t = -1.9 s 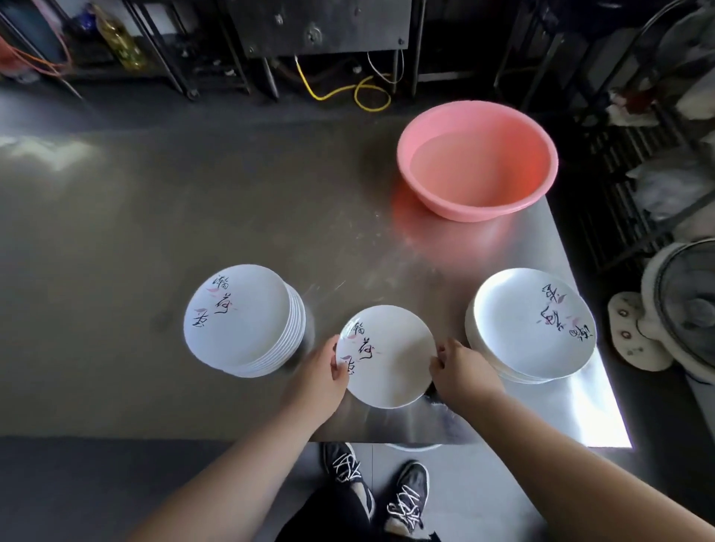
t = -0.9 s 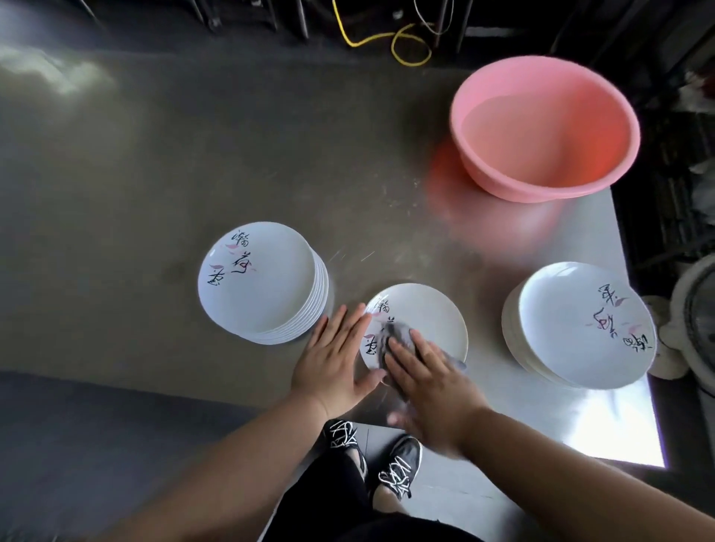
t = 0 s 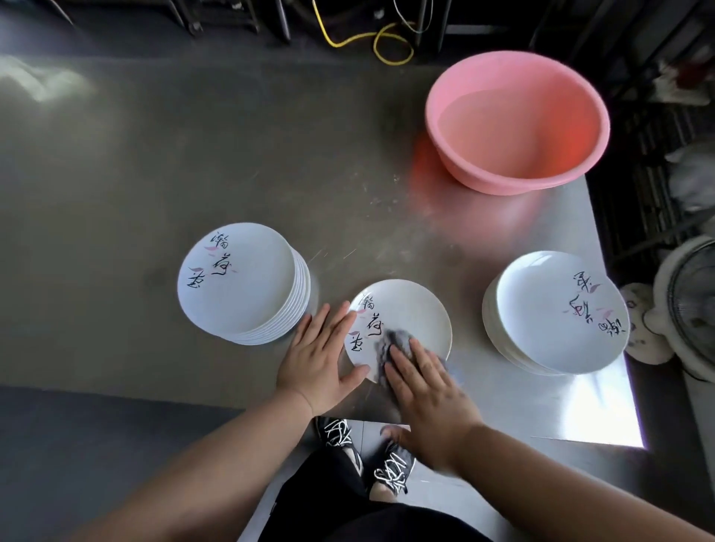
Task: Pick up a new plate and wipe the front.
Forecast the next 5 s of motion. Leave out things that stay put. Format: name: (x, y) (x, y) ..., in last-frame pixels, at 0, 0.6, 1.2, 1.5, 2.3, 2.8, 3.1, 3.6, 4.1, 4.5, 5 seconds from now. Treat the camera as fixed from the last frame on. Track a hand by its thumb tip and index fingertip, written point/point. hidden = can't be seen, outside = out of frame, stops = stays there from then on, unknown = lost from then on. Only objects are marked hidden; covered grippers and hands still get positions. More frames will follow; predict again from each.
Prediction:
gray wiping cloth: (402, 355) (424, 346) (426, 311) (409, 301) (429, 310) (437, 311) (437, 354) (434, 351) (434, 341) (430, 358) (433, 332)
left hand: (363, 364)/(348, 310) (363, 361)/(348, 310) (361, 362)/(348, 310) (361, 361)/(346, 310) (365, 364)/(348, 313) (369, 381)/(368, 363) (370, 377)/(373, 366) (396, 389)/(383, 352) (380, 377)/(378, 352) (399, 396)/(379, 357) (376, 374)/(372, 345)
right hand: (379, 429)/(395, 371) (403, 395)/(419, 349) (400, 350)/(420, 306) (391, 337)/(402, 293) (409, 343)/(423, 304) (423, 333)/(429, 297) (410, 388)/(423, 352) (413, 387)/(429, 342) (415, 372)/(429, 330) (417, 398)/(427, 346) (415, 362)/(428, 326)

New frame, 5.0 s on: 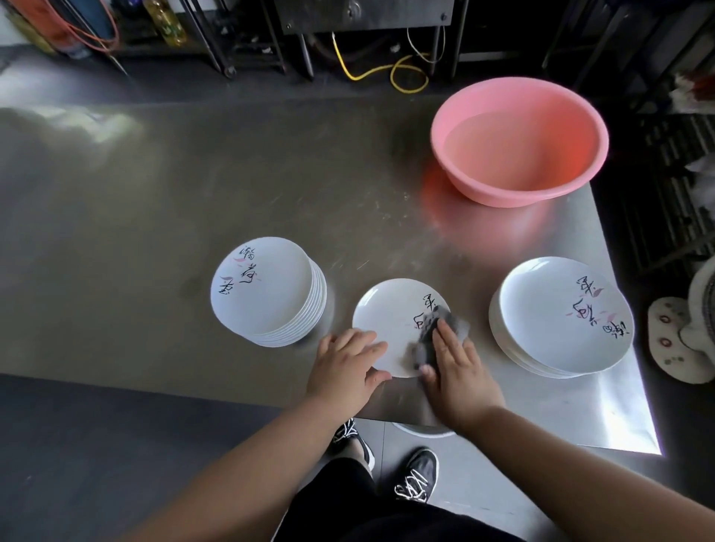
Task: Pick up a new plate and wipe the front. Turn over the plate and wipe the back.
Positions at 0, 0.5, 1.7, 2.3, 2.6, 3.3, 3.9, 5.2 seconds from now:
white plate with black calligraphy: (401, 327) (404, 328) (439, 226) (484, 241) (480, 219) (480, 173) (374, 77) (288, 75)
gray wiping cloth: (440, 336) (430, 356) (539, 215) (500, 114) (470, 226) (534, 83) (448, 122) outside
left hand: (387, 376)/(382, 349) (388, 360)/(375, 329) (386, 226)/(389, 194) (430, 235)/(426, 185) (421, 222)/(411, 177) (401, 182)/(393, 118) (285, 91)/(289, 37) (216, 116)/(230, 56)
right hand: (423, 365)/(436, 332) (439, 344)/(442, 345) (513, 206)/(530, 167) (458, 212)/(471, 121) (446, 347)/(455, 225) (461, 226)/(514, 78) (388, 238)/(447, 104) outside

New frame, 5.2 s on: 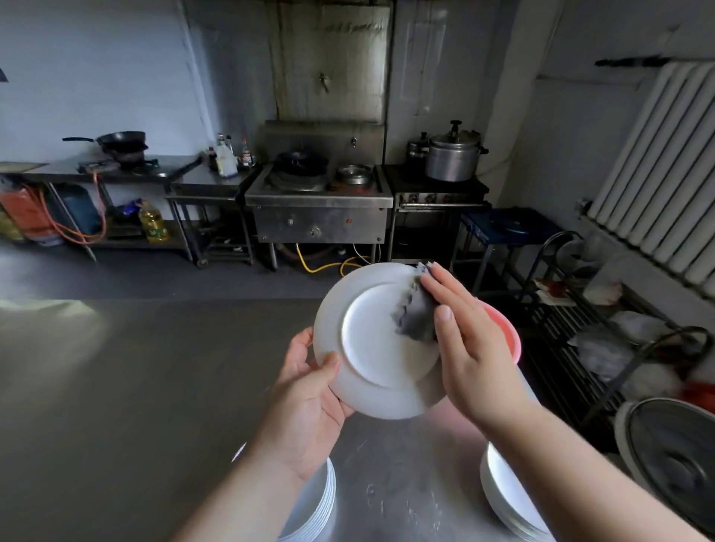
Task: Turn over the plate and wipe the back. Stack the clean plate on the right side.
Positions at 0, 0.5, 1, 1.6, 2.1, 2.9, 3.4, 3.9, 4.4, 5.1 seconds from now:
white plate with black calligraphy: (385, 340) (378, 329) (410, 347) (394, 317) (407, 333) (414, 326) (409, 337) (437, 353) (515, 451) (553, 480)
gray wiping cloth: (419, 307) (416, 310) (450, 317) (433, 299) (449, 307) (464, 308) (440, 350) (466, 370) (613, 467) (649, 483)
left hand: (349, 360)/(338, 321) (347, 349)/(334, 315) (351, 326)/(371, 309) (368, 332)/(371, 301) (372, 336)/(381, 303) (385, 312)/(403, 294) (396, 337)/(390, 313) (431, 361)/(419, 330) (518, 431)/(508, 389) (560, 449)/(539, 443)
right hand: (442, 304)/(429, 274) (438, 316)/(438, 280) (455, 303)/(441, 289) (446, 315)/(457, 274) (467, 302)/(452, 279) (484, 308)/(473, 283) (423, 380)/(454, 332) (466, 390)/(476, 354) (589, 412)/(600, 446) (624, 444)/(626, 454)

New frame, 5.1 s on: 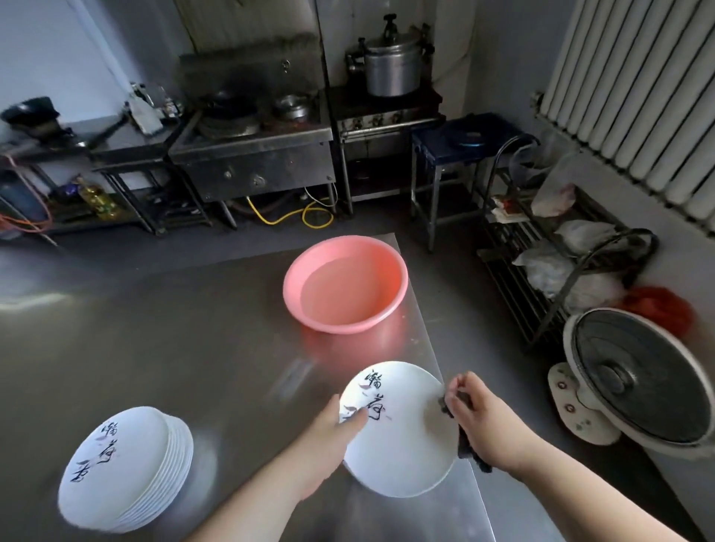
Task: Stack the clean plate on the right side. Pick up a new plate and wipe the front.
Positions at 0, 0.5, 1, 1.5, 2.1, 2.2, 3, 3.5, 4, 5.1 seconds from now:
white plate with black calligraphy: (399, 428) (385, 436) (387, 434) (407, 421) stops
white plate with black calligraphy: (113, 467) (113, 467) (113, 467) (113, 467) (118, 464) (117, 465) (205, 468) (262, 494) (262, 491) (268, 485)
gray wiping cloth: (464, 430) (427, 408) (424, 399) hidden hidden hidden (264, 468) (315, 491) (274, 466) (272, 507)
left hand: (368, 409)/(366, 400) (346, 423)/(335, 411) (348, 424)/(337, 424) (232, 429)/(228, 402) (64, 487)/(72, 476) (62, 489)/(68, 487) (162, 495)/(169, 454) (216, 520)/(228, 477) (236, 528)/(226, 476) (243, 533)/(227, 475)
right hand: (448, 392)/(450, 401) (425, 405)/(424, 405) (426, 392)/(434, 399) (307, 394)/(316, 384) (154, 441)/(178, 421) (161, 440)/(179, 418) (255, 462)/(262, 434) (307, 489)/(316, 466) (265, 500)/(268, 461) outside/(271, 524)

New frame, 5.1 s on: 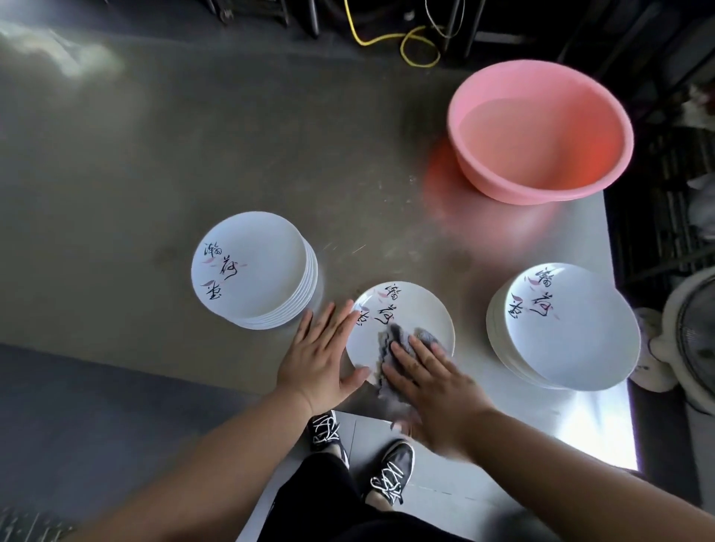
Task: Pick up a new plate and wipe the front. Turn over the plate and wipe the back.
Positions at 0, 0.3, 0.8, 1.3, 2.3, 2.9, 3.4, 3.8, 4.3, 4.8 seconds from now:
gray wiping cloth: (402, 355) (411, 350) (402, 295) (419, 309) (426, 317) (427, 354) (425, 363) (428, 346) (427, 354) (444, 391)
left hand: (364, 366)/(351, 310) (364, 368)/(349, 311) (359, 365)/(349, 310) (364, 364)/(348, 310) (357, 357)/(353, 340) (372, 381)/(375, 361) (399, 392)/(386, 362) (380, 382)/(377, 355) (387, 379)/(383, 357) (366, 332)/(341, 310)
right hand: (390, 419)/(393, 368) (389, 408)/(400, 346) (391, 344)/(394, 292) (404, 342)/(414, 299) (411, 346)/(426, 311) (402, 386)/(424, 347) (406, 407)/(420, 359) (405, 386)/(425, 348) (423, 379)/(425, 369) (435, 350)/(457, 348)

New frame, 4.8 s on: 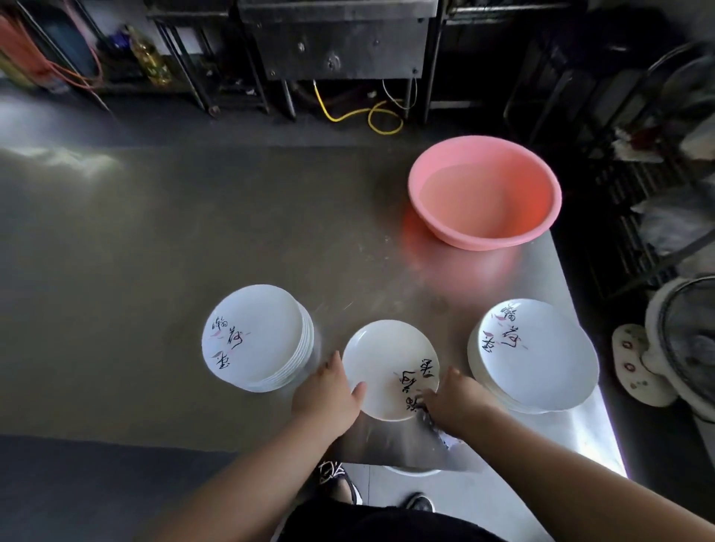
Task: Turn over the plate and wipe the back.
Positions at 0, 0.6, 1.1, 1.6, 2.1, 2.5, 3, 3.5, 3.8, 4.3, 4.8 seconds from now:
white plate with black calligraphy: (391, 370) (401, 301) (439, 267) (545, 298) (529, 288) (491, 272) (410, 216) (359, 224) (338, 210) (381, 192) (379, 191)
gray wiping cloth: (440, 427) (441, 331) (548, 259) (549, 229) (568, 237) (546, 197) (484, 161) (419, 126) (411, 173) (459, 135) (439, 147)
left hand: (362, 379)/(338, 361) (347, 290)/(349, 308) (402, 266)/(391, 222) (503, 284)/(494, 218) (485, 287)/(466, 218) (435, 275)/(421, 203) (344, 220)/(338, 154) (284, 220)/(294, 152) (280, 214)/(277, 149) (273, 146)/(328, 134) (310, 192)/(330, 144)
right hand: (426, 388)/(446, 384) (469, 280)/(444, 317) (535, 245)/(538, 230) (530, 308)/(536, 210) (507, 357)/(525, 234) (491, 305)/(516, 182) (435, 265)/(461, 160) (434, 170)/(435, 80) (388, 228)/(413, 141) (479, 154)/(464, 94) (449, 177)/(461, 105)

